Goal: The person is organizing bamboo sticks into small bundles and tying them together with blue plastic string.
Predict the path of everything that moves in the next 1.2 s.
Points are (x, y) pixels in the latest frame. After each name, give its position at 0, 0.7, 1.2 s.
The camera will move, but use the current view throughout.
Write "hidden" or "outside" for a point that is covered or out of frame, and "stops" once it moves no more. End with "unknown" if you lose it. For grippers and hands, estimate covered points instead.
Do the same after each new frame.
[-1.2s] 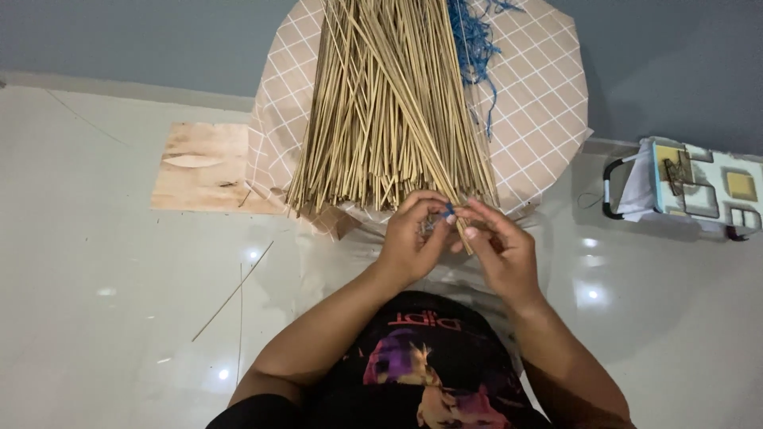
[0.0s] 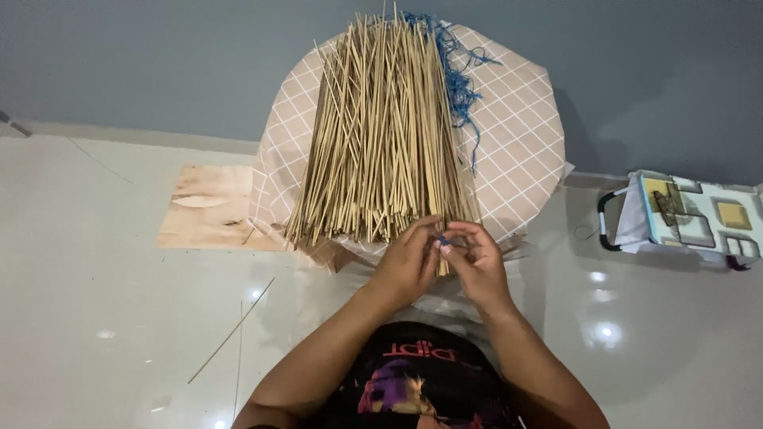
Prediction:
small bundle of bamboo sticks: (434, 157) (445, 172) (447, 177)

